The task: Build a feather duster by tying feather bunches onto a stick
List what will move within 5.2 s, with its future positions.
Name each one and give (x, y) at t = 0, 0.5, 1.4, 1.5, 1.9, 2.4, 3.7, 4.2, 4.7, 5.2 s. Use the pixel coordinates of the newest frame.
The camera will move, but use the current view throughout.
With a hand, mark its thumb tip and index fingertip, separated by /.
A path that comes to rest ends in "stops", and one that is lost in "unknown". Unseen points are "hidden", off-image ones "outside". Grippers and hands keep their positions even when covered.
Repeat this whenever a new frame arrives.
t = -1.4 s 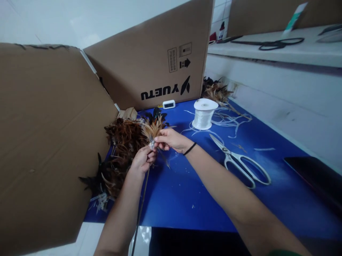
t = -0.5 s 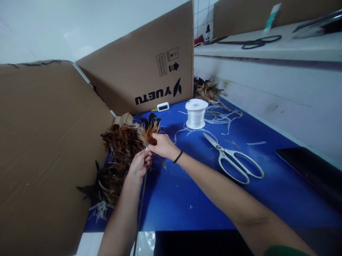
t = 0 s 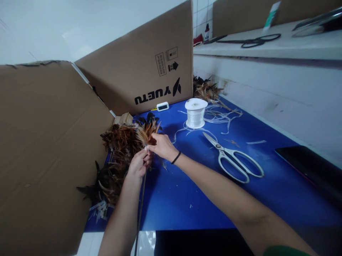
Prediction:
light brown feather bunch: (150, 141) (149, 157) (153, 167) (153, 150) (150, 139) (151, 137) hidden hidden hidden hidden
left hand: (150, 147)/(149, 152) (141, 146)/(142, 147) (142, 147)/(143, 146) (144, 147)/(143, 149) (152, 149)/(149, 156) (155, 150)/(153, 155) (151, 148)/(151, 152) (146, 149)/(144, 149) (148, 148)/(147, 151) (152, 147)/(151, 153)
right hand: (149, 146)/(150, 144) (152, 157)/(152, 160) (161, 167)/(160, 166) (156, 157)/(154, 154) (146, 149)/(149, 150) (148, 148)/(153, 149) (152, 145)/(152, 145) (158, 147)/(156, 141) (150, 148)/(151, 151) (152, 146)/(154, 153)

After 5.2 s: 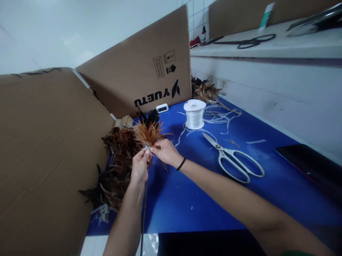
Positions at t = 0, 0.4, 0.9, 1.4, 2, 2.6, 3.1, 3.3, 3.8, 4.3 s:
feather duster on a stick: (148, 147) (149, 147) (149, 148) (146, 147) (147, 147) (151, 144) (152, 142) (152, 141) (153, 138) (152, 137)
left hand: (152, 149)/(151, 155) (154, 150)/(153, 155) (154, 150)/(155, 154) (149, 149)/(149, 154) (151, 149)/(150, 154) (155, 149)/(156, 151) (156, 150)/(156, 145) (156, 149)/(154, 143) (155, 146)/(155, 140) (153, 140)/(151, 140)
right hand: (152, 148)/(154, 154) (151, 147)/(153, 142) (151, 147)/(153, 149) (154, 151)/(154, 140) (149, 150)/(155, 152) (155, 148)/(155, 153) (155, 144)/(156, 152) (152, 142)/(159, 151) (153, 139)/(159, 148) (152, 139)/(157, 147)

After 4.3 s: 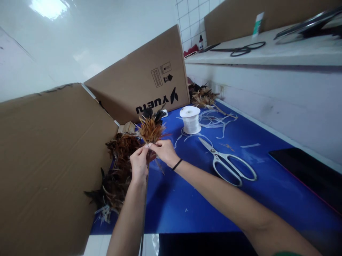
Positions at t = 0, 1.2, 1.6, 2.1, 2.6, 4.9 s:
feather duster on a stick: (149, 143) (151, 150) (151, 150) (152, 150) (151, 152) (156, 162)
left hand: (149, 146)/(148, 145) (153, 150)/(152, 156) (153, 151)/(152, 156) (153, 151)/(152, 156) (152, 154)/(150, 158) (158, 157)/(156, 160)
right hand: (149, 144)/(154, 152) (153, 150)/(155, 154) (156, 150)/(155, 153) (157, 150)/(157, 154) (157, 152)/(156, 156) (124, 162)/(127, 163)

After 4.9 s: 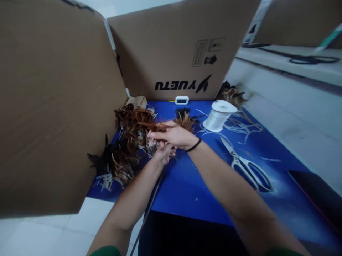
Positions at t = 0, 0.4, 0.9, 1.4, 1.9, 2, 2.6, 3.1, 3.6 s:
feather duster on a stick: (174, 146) (179, 141) (180, 141) (181, 141) (179, 140) (178, 139) (171, 135) (172, 135) (178, 137)
reddish brown feather bunch: (157, 129) (193, 135) (193, 137) (190, 138) (189, 137) (189, 135) hidden hidden hidden
left hand: (178, 141)/(173, 144) (184, 142)/(182, 147) (185, 144)/(183, 148) (185, 144)/(183, 148) (183, 145)/(179, 148) (183, 144)/(178, 146) (170, 139)/(168, 138) (175, 136)/(170, 142) (181, 141)/(177, 147)
right hand: (149, 135)/(151, 138) (184, 140)/(184, 138) (185, 141)/(185, 139) (186, 143)/(185, 142) (183, 141)/(185, 137) (184, 139)/(188, 133) (181, 150)/(184, 137) (192, 143)/(190, 144) (187, 134)/(189, 139)

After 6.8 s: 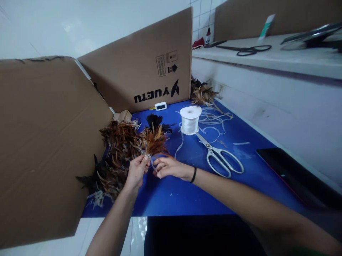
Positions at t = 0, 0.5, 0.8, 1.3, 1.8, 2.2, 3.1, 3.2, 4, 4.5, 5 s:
feather duster on a stick: (148, 154) (148, 153) (151, 151) (148, 145) (149, 145) (150, 145) (152, 146) (150, 146) (153, 148) stops
right hand: (158, 178)/(153, 168) (153, 156)/(155, 161) (156, 155)/(158, 161) (150, 147)/(151, 154) (152, 145)/(152, 150) (153, 146)/(154, 152) (156, 149)/(155, 153) (155, 148)/(155, 152) (143, 152)/(143, 153) (125, 158)/(125, 156) (127, 153)/(127, 151)

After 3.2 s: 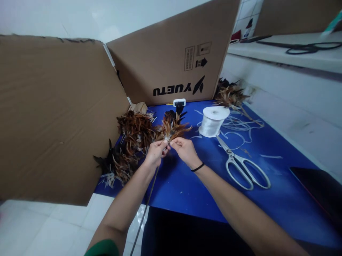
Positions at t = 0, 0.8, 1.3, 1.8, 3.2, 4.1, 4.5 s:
feather duster on a stick: (167, 140) (169, 142) (170, 143) (169, 144) (175, 142) (177, 142) (179, 140)
brown feather bunch: hidden hidden hidden (135, 131) (185, 135) (184, 137) (186, 133)
right hand: (172, 143)/(170, 147) (159, 144)/(158, 145) (138, 148)/(137, 146) (142, 143)/(142, 141) (176, 145)/(177, 146) (176, 146)/(178, 147) (177, 141)/(179, 147)

